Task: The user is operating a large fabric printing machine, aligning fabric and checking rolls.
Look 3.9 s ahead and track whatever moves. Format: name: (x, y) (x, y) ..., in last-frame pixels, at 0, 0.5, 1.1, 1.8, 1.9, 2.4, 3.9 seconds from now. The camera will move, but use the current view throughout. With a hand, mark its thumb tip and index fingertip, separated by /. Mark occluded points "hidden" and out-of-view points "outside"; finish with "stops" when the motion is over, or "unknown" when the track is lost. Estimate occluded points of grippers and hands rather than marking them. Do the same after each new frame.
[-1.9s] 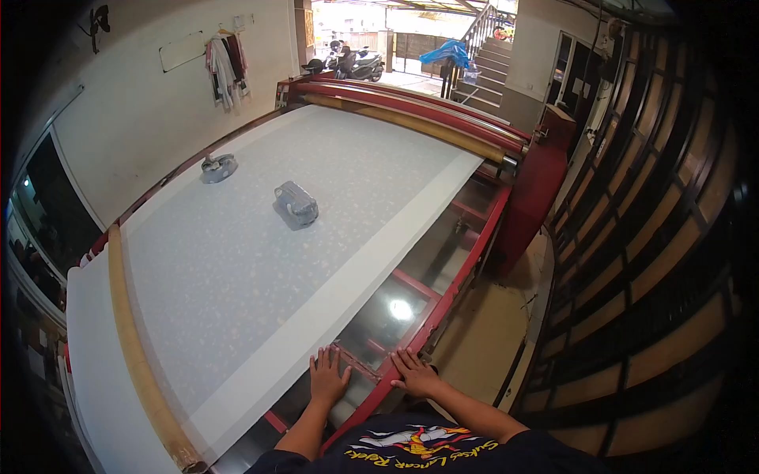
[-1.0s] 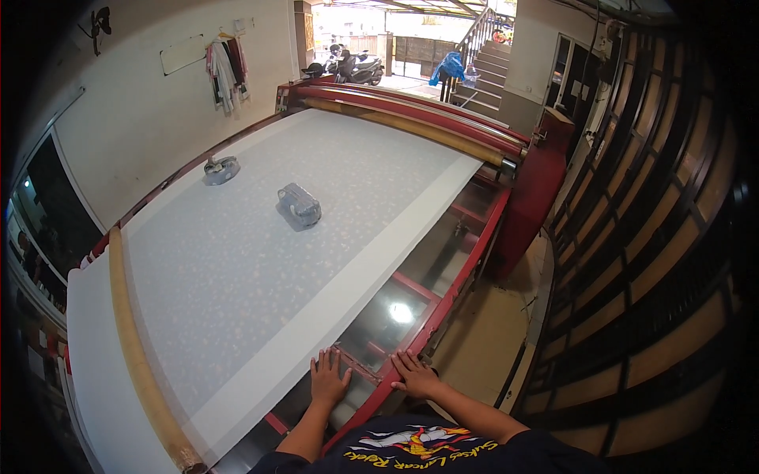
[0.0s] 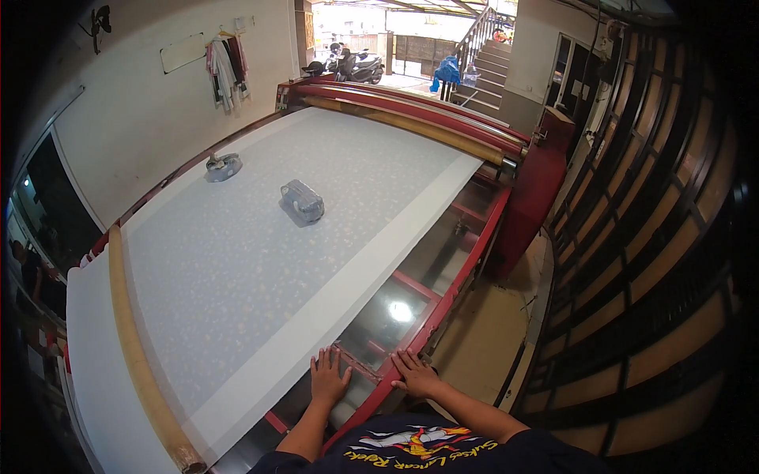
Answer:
left hand: (350, 369)/(337, 349) (350, 369)/(333, 347) (354, 369)/(339, 348) (370, 312)/(358, 295) (381, 307)/(371, 289) (379, 310)/(366, 295) (378, 314)/(369, 299)

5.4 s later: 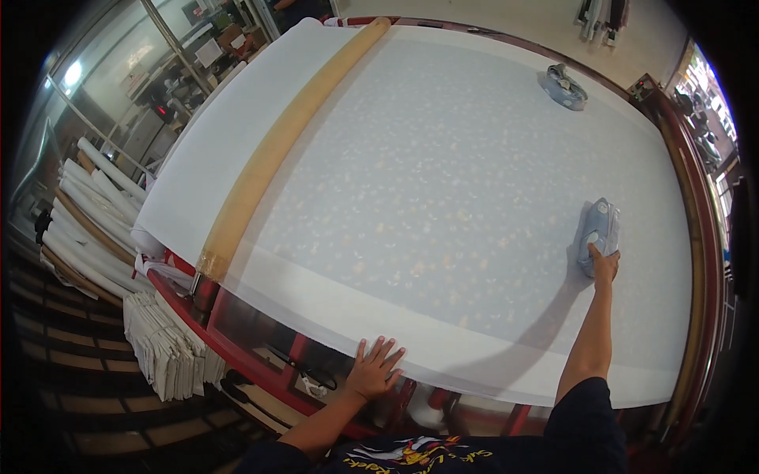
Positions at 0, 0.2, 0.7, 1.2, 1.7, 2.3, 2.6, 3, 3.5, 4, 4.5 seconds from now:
plastic-wrapped rectangular weight: (599, 235) (581, 235) (439, 161) (388, 143) stops
large white fabric sheet: (433, 196) (433, 196) (433, 196) (433, 196) (545, 286) (467, 181) stops
left hand: (401, 371)/(403, 350) (405, 370)/(408, 349) (411, 375)/(417, 353) (404, 367)/(405, 347) (399, 358)/(401, 343) (396, 355)/(402, 344) (403, 355)/(408, 342) (294, 319)/(301, 309) (231, 322)/(231, 309) stops
right hand: (589, 247)/(617, 251) (569, 249)/(603, 251) (428, 192)/(459, 169) (567, 404)/(579, 387) (572, 390)/(573, 388) (487, 395)/(519, 387) (486, 391)/(516, 383) (389, 394)/(419, 388) unknown

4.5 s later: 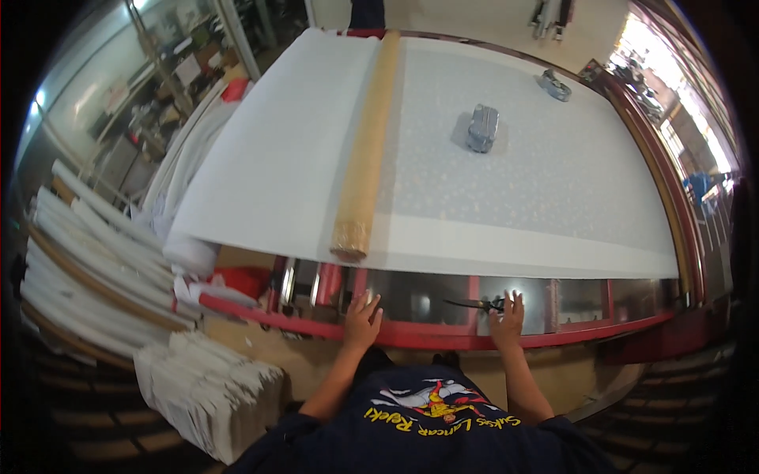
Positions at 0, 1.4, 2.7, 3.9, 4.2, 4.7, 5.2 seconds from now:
large white fabric sheet: (457, 166) (457, 166) (434, 135) (451, 146) stops
left hand: (380, 309)/(376, 295) (315, 221)/(310, 207) (265, 242)/(273, 243) (301, 283)/(301, 280) (301, 281)/(301, 279) (314, 288)/(310, 287) (308, 291)/(306, 284)
right hand: (494, 311)/(510, 290) (355, 222)/(373, 193) (394, 309)/(420, 286) (403, 307)/(426, 283) (407, 305)/(428, 281) (418, 305)/(434, 274) (408, 317)/(426, 290)

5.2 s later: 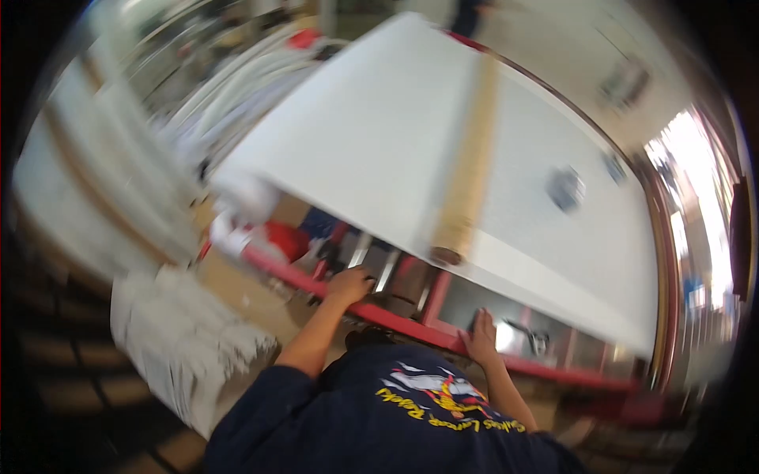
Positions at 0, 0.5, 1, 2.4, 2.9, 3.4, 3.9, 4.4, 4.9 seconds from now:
plastic-wrapped rectangular weight: (566, 190) (566, 190) (566, 190) (574, 190) (574, 201) (564, 257) (562, 275) (561, 279) (577, 319)
left hand: (373, 283)/(368, 273) (397, 225)/(399, 216) (418, 216)/(420, 201) (482, 284)/(487, 267) (479, 282)/(485, 266) (480, 278)/(487, 263) (463, 287)/(469, 270) stops
right hand: (461, 332)/(483, 310) (452, 331)/(473, 313) (449, 334)/(470, 316) (563, 184)/(582, 185) (564, 212)/(580, 202) (544, 276)/(567, 259) (540, 291)/(565, 276) (544, 282)/(569, 275) (571, 320)/(592, 323)

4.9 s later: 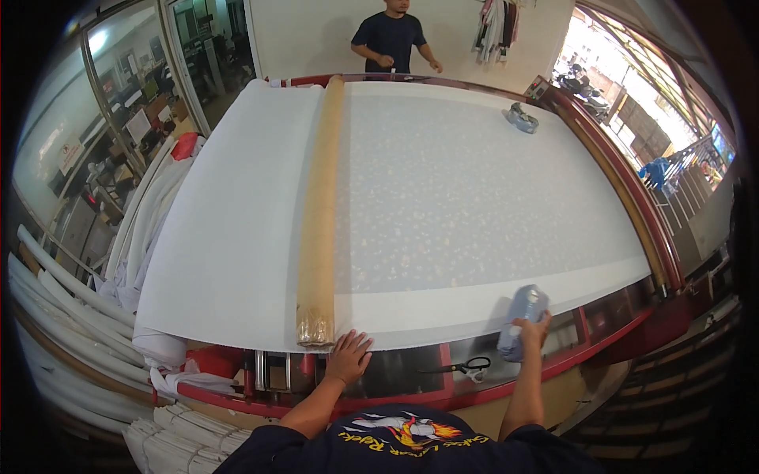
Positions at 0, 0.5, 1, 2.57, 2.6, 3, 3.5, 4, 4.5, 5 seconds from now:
plastic-wrapped rectangular weight: (522, 321) (550, 345) stops
large white fabric sheet: (409, 201) (409, 201) (409, 201) (409, 201) (409, 201) (409, 201) (409, 201) (409, 201) (409, 201) (386, 228)
right hand: (517, 323)/(547, 309) (540, 341)/(569, 341) (496, 373)/(519, 364) (483, 381)/(503, 372) (483, 381)/(503, 372) (483, 381)/(503, 372) (491, 364)/(510, 345) (343, 214)/(338, 172) (368, 355)/(378, 326) unknown

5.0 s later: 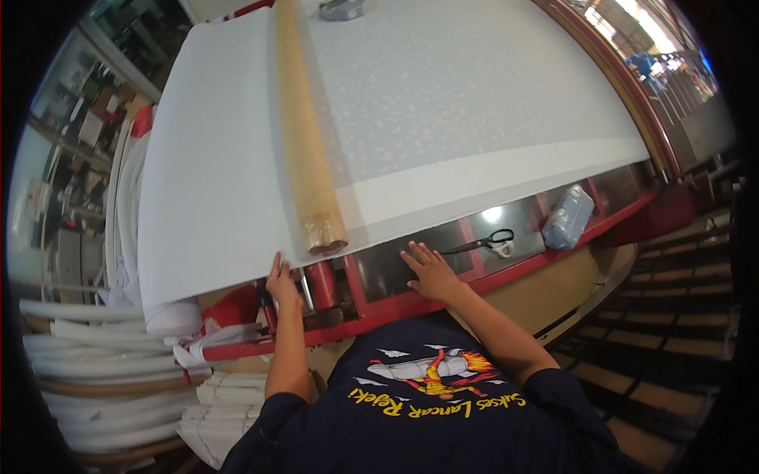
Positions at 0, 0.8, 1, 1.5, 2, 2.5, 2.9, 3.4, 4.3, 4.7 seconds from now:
long brown cardboard tube: (301, 124) (301, 124) (301, 124) (301, 124) (298, 112) (295, 118) (288, 114) (296, 108) (292, 100) (295, 98)
large white fabric sheet: (374, 113) (383, 96) (379, 96) (369, 99) (349, 106) stops
left hand: (286, 262)/(277, 253) (282, 256)/(280, 248) (290, 260)/(286, 250) (293, 263)/(290, 252) (309, 273)/(304, 234) (304, 259)/(302, 235) (298, 251)/(299, 225) (301, 247)/(301, 224) (299, 250)/(295, 229) (296, 246)/(291, 227)

